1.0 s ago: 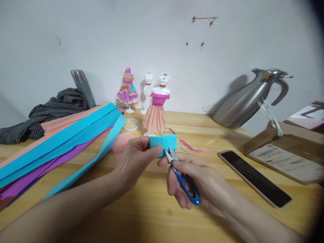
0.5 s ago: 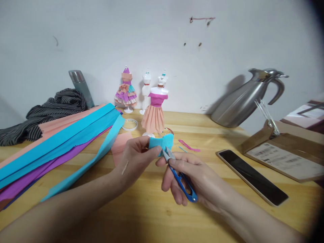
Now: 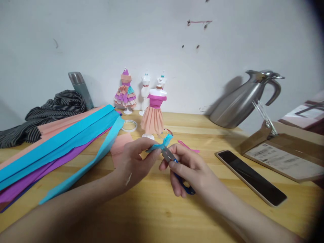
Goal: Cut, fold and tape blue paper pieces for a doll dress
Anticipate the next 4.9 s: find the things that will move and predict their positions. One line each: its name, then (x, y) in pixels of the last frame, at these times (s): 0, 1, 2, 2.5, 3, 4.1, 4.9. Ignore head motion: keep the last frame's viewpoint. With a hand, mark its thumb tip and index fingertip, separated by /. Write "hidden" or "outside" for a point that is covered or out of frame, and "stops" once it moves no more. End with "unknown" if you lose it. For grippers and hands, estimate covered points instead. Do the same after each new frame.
small folded blue paper piece: (161, 144) (159, 144) (160, 145) (158, 144) (154, 141) (159, 144) (164, 148)
blue-handled thread snips: (177, 169) (175, 163) (173, 168) (171, 163) (168, 157) (178, 159) (176, 159)
left hand: (159, 149)/(162, 153) (157, 147)/(159, 153) (156, 150)/(157, 156) (159, 149)/(158, 154) (158, 143)/(157, 144) (163, 150)/(164, 148) (155, 153)/(165, 153)
right hand: (163, 161)/(167, 162) (173, 164)/(160, 154) (166, 162)/(167, 157) (167, 162)/(164, 161) (165, 159)/(158, 153) (171, 156)/(164, 152) (167, 157)/(171, 161)

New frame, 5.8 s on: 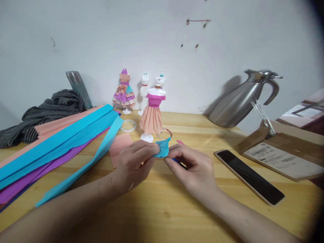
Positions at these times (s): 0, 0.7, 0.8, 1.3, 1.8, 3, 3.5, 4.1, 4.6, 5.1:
small folded blue paper piece: (162, 148) (164, 151) (165, 153) (166, 154) (166, 153) (157, 147) (148, 144) (151, 154) (151, 159) (151, 159)
blue-handled thread snips: (177, 161) (178, 174) (178, 176) (177, 177) (182, 170) (168, 161) (160, 165) (145, 171) (149, 172) (149, 172)
white tape roll: (128, 125) (128, 125) (128, 125) (128, 125) (128, 125) (128, 125) (128, 125) (128, 125) (130, 124) (122, 94)
left hand: (152, 153)/(162, 155) (154, 153)/(162, 156) (154, 157)/(162, 160) (153, 157)/(162, 162) (154, 157)/(163, 162) (149, 147)/(153, 148) (150, 145)/(149, 145) (151, 152)/(144, 158) (131, 129)/(131, 128) (119, 95)/(119, 103)
right hand: (167, 157)/(168, 163) (169, 161)/(170, 161) (168, 162)/(170, 162) (166, 163)/(170, 165) (170, 161)/(166, 167) (158, 156)/(160, 157) (155, 167)/(155, 168) (145, 180)/(145, 180) (149, 187)/(157, 196) (151, 191)/(155, 197)

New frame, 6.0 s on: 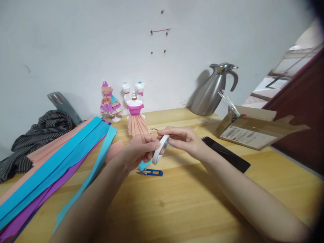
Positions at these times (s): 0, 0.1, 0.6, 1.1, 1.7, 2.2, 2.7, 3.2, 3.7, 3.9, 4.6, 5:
blue-handled thread snips: (151, 173) (151, 173) (151, 173) (151, 173) (151, 173) (151, 173) (151, 173) (151, 173) (147, 172) (150, 185) (160, 149) (169, 160)
white tape roll: (160, 149) (163, 149) (168, 146) (169, 143) (162, 136) (162, 138) (167, 144) (164, 144) (164, 142) (165, 141) (165, 138) (167, 139)
left hand: (165, 144)/(161, 153) (165, 145)/(161, 152) (157, 139)/(155, 146) (161, 140)/(162, 141) (161, 142)/(166, 141) (160, 143)/(161, 150) (160, 144)/(160, 151) (159, 145)/(158, 148) (158, 139)/(158, 142) (158, 139)/(158, 140) (162, 138)/(159, 145) (163, 139)/(161, 146)
right hand: (167, 141)/(158, 135) (170, 139)/(162, 136) (177, 137)/(169, 144) (180, 140)/(165, 142) (164, 145)/(164, 150) (164, 145)/(163, 150) (166, 141)/(165, 151) (166, 135)/(167, 140) (158, 177)/(156, 177) (163, 185)/(153, 182) (164, 153)/(157, 156) (166, 145)/(168, 159)

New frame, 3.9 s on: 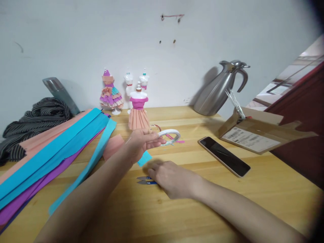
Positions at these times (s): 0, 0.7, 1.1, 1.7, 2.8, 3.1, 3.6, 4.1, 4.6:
blue-handled thread snips: (149, 181) (167, 146) (176, 158) (175, 155) (174, 154) (173, 155) (162, 215) (149, 216) (155, 204)
white tape roll: (169, 137) (171, 134) (173, 135) (172, 133) (173, 135) (173, 135) (177, 146) (169, 160) (164, 154)
left hand: (161, 134)/(161, 136) (167, 134)/(163, 141) (167, 135)/(165, 142) (167, 133)/(162, 138) (166, 134)/(162, 139) (166, 135)/(161, 139) (174, 151)/(167, 152) (173, 154)/(165, 154) (156, 138)/(151, 142)
right hand: (162, 182)/(151, 179) (170, 150)/(160, 153) (172, 142)/(171, 156) (169, 137)/(169, 152) (167, 138)/(169, 151) (166, 138)/(167, 152) (154, 230)/(154, 225) (142, 235)/(135, 223) (156, 213)/(164, 210)

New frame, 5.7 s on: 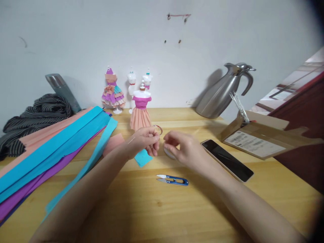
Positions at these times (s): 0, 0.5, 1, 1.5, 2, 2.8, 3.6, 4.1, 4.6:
left hand: (162, 139)/(158, 142) (167, 142)/(163, 145) (165, 139)/(163, 149) (168, 137)/(166, 147) (169, 138)/(164, 141) (162, 136)/(169, 136) (166, 136)/(167, 141) (167, 137)/(167, 144) (168, 139)/(170, 141)
right hand: (168, 147)/(166, 148) (169, 140)/(169, 146) (169, 139)/(170, 147) (172, 136)/(174, 148) (169, 134)/(173, 142) (171, 136)/(174, 142) (169, 138)/(170, 142) stops

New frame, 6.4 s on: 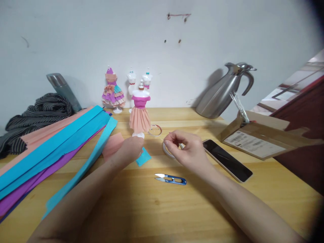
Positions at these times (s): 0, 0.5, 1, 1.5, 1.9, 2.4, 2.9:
small folded blue paper piece: (143, 157) (143, 156) (143, 157) (156, 148) (159, 141) (162, 133) (163, 134)
left hand: (142, 150)/(142, 151) (140, 150)/(141, 147) (139, 151)/(142, 151) (153, 145)/(151, 145) (159, 140)/(157, 136) (169, 136)/(170, 133) (170, 137)/(172, 132)
right hand: (168, 141)/(168, 147) (168, 141)/(168, 148) (165, 141)/(167, 146) (168, 133)/(173, 135) (171, 134)/(174, 134) (180, 126)/(183, 126) (182, 126)/(186, 128)

